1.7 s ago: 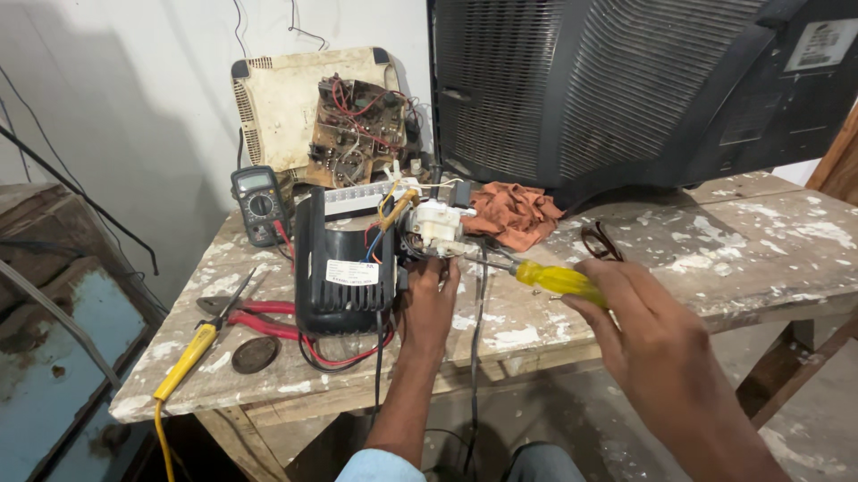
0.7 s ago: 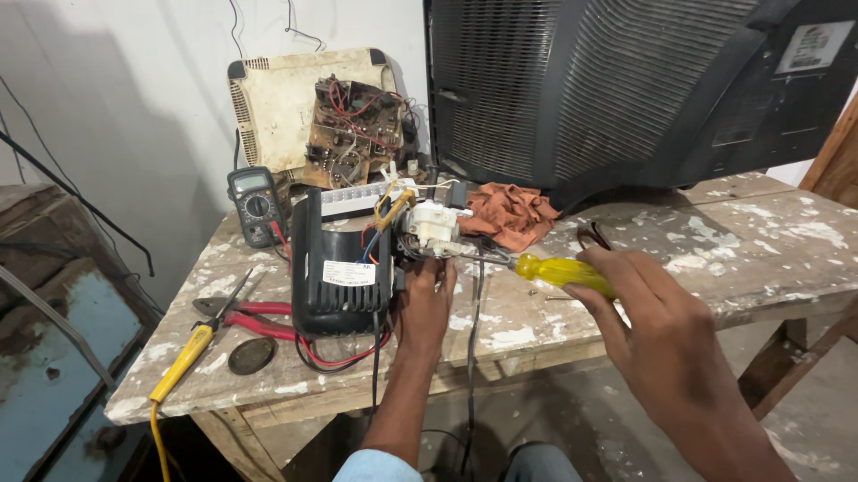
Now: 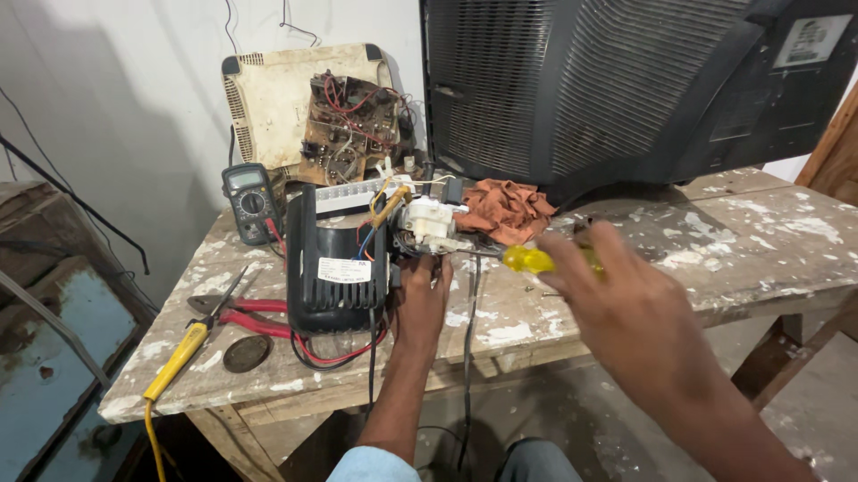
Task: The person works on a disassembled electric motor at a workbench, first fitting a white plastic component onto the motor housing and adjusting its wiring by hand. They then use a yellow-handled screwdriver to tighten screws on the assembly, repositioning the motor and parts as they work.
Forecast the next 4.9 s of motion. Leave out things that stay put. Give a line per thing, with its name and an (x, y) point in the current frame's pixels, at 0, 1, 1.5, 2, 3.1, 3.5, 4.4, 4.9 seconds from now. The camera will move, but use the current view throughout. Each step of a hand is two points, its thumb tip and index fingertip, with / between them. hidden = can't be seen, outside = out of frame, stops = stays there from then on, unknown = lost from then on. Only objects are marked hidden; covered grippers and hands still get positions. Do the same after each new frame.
yellow-handled screwdriver: (524, 258) (509, 245) (509, 241) (508, 234) (506, 237) (507, 243) stops
right hand: (553, 286)/(551, 235) (543, 265)/(550, 209) (533, 256)/(555, 199) (567, 249)/(531, 197) (515, 239)/(564, 223) (528, 268)/(553, 224) (527, 236)/(575, 213) (523, 258)/(564, 222)

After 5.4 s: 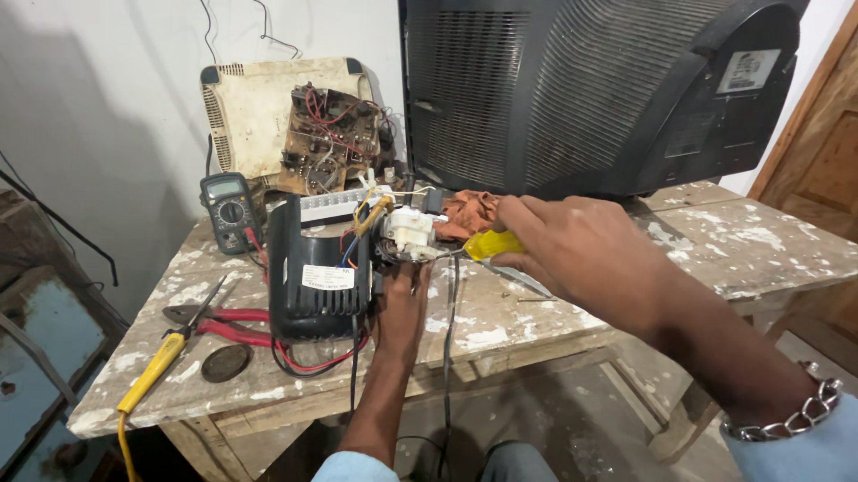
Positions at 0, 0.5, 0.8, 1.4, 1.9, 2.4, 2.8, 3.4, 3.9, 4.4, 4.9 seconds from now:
yellow-handled screwdriver: (483, 245) (490, 249) (484, 257) (485, 247) (488, 258) (485, 263) (484, 256) (473, 248) (473, 250) (477, 248) (471, 243)
left hand: (428, 267)/(416, 258) (426, 268)/(412, 259) (425, 269)/(411, 259) (427, 267)/(413, 259) (440, 273)/(430, 276) (478, 294)/(467, 278) (465, 264)/(458, 247) (417, 269)/(420, 204) (411, 269)/(422, 209) (408, 269)/(421, 209) (405, 272)/(413, 208)
right hand: (496, 267)/(513, 220) (517, 265)/(539, 230) (492, 275)/(514, 221) (540, 253)/(491, 218) (495, 244)/(535, 263) (504, 286)/(498, 227) (501, 276)/(492, 237) (513, 257)/(482, 231) (518, 257)/(485, 234) (487, 256)/(519, 250) (485, 260)/(484, 216)

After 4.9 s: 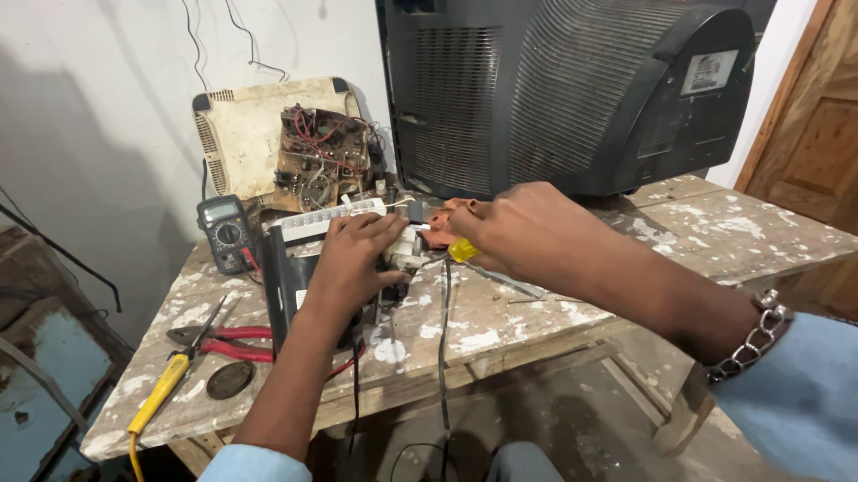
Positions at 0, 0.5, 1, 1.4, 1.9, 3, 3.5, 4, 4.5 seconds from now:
yellow-handled screwdriver: (463, 249) (450, 252) (476, 263) (456, 262) (460, 258) (459, 249) stops
left hand: (401, 281)/(405, 218) (403, 278)/(408, 217) (404, 278)/(405, 217) (402, 279)/(404, 217) (403, 278)/(405, 215) (443, 274)/(417, 226) (433, 264)/(428, 254) (432, 282)/(425, 255) (429, 264)/(426, 254)
right hand: (477, 265)/(473, 222) (473, 252)/(443, 229) (477, 280)/(504, 258) (479, 274)/(466, 228) (475, 273)/(467, 225) (451, 212)/(503, 242) (489, 257)/(473, 208) (475, 256)/(513, 230) (475, 256)/(482, 205)

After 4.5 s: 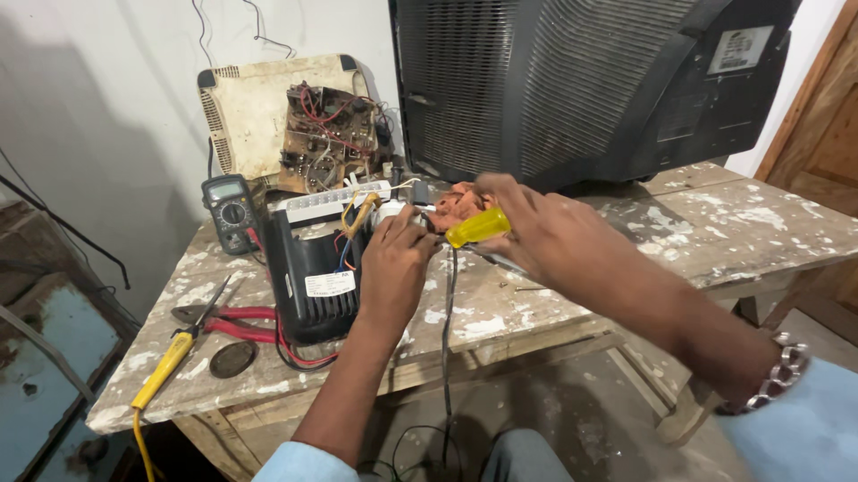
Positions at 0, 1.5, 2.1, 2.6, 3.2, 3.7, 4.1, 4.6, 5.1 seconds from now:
right hand: (481, 242)/(491, 189) (486, 253)/(503, 209) (482, 247)/(491, 207) (485, 245)/(496, 201) (485, 235)/(508, 204) (486, 230)/(513, 207) (497, 235)/(509, 199) (488, 233)/(515, 207) (482, 202)/(511, 183)

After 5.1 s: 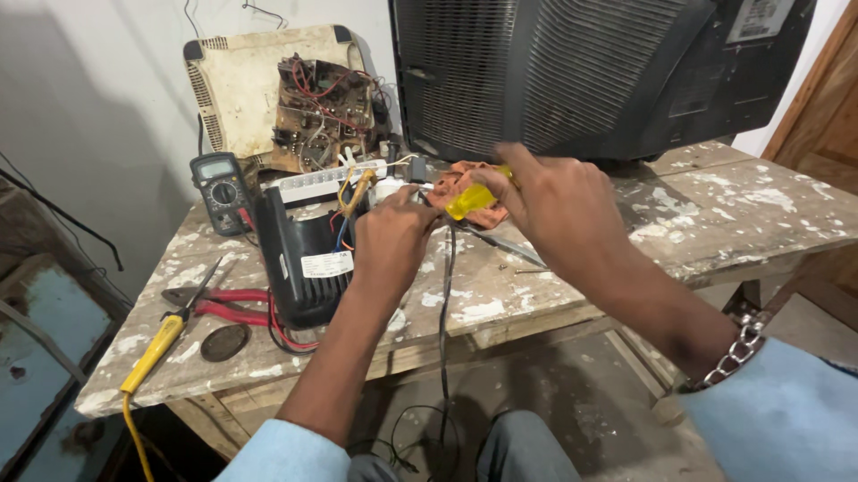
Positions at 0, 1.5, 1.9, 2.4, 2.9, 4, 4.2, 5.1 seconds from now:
left hand: (433, 221)/(434, 213) (465, 220)/(473, 189) (481, 237)/(474, 199) (475, 235)/(475, 204) (475, 240)/(474, 197) (466, 233)/(472, 197) (460, 228)/(462, 193) (459, 228)/(465, 183)
right hand: (482, 181)/(512, 162) (460, 196)/(489, 160) (477, 204)/(517, 179) (481, 223)/(522, 186) (483, 220)/(508, 183) (480, 221)/(498, 180) (467, 207)/(508, 186) (497, 204)/(492, 169)

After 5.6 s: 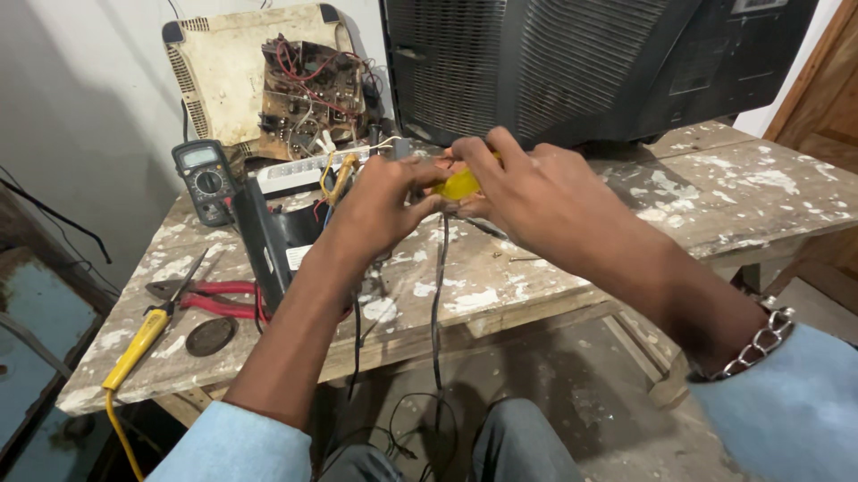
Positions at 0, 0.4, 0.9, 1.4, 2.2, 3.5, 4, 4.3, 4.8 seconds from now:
yellow-handled screwdriver: (456, 186) (454, 197) (453, 186) (455, 181) (454, 187) (448, 194) (449, 204) (450, 207) (445, 193)
left hand: (448, 207)/(459, 170) (459, 219)/(454, 177) (457, 221)/(459, 172) (442, 203)/(450, 170) (451, 215)/(455, 174) (412, 220)/(426, 177) (374, 224)/(383, 162) (374, 217)/(384, 162) (373, 216)/(382, 160)
right hand: (458, 210)/(474, 146) (455, 200)/(496, 166) (458, 190)/(497, 158) (463, 194)/(486, 150) (459, 200)/(494, 160) (478, 202)/(456, 159) (482, 204)/(472, 170) (447, 215)/(481, 175) (485, 196)/(453, 167)

